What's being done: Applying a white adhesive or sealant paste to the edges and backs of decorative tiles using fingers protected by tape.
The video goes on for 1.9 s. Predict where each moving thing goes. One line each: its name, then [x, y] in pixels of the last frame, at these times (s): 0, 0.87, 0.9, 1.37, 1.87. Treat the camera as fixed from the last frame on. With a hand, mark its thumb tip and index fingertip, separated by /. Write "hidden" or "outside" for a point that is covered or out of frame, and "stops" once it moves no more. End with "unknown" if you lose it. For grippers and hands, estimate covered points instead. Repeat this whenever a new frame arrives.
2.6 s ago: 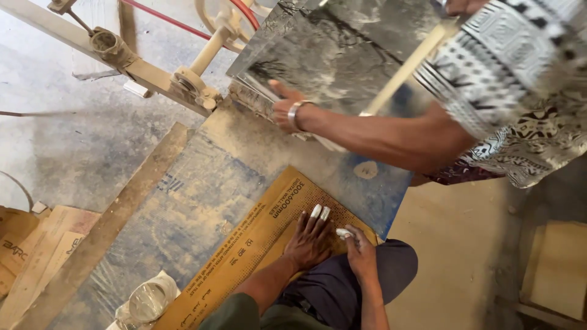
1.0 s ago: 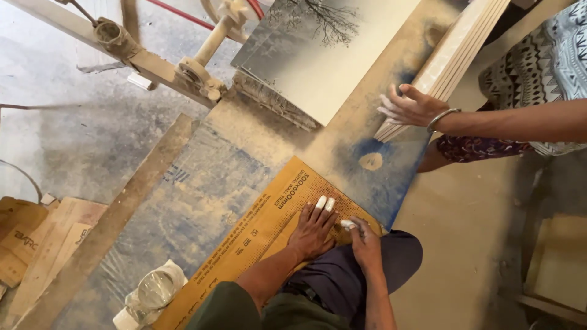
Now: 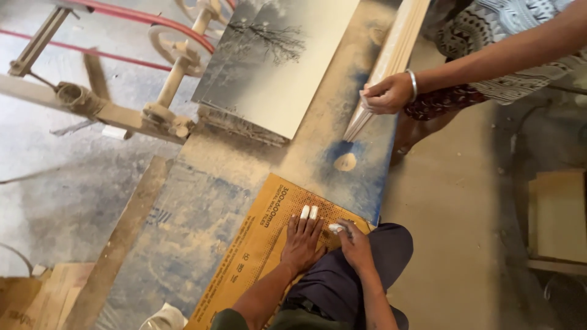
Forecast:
left hand: [326, 246]/[320, 218] [326, 248]/[320, 219] [325, 248]/[319, 219] [308, 245]/[303, 221] [305, 248]/[301, 224]
right hand: [339, 229]/[339, 220] [337, 230]/[337, 221] [336, 230]/[336, 222] [319, 234]/[321, 225] [321, 237]/[322, 229]

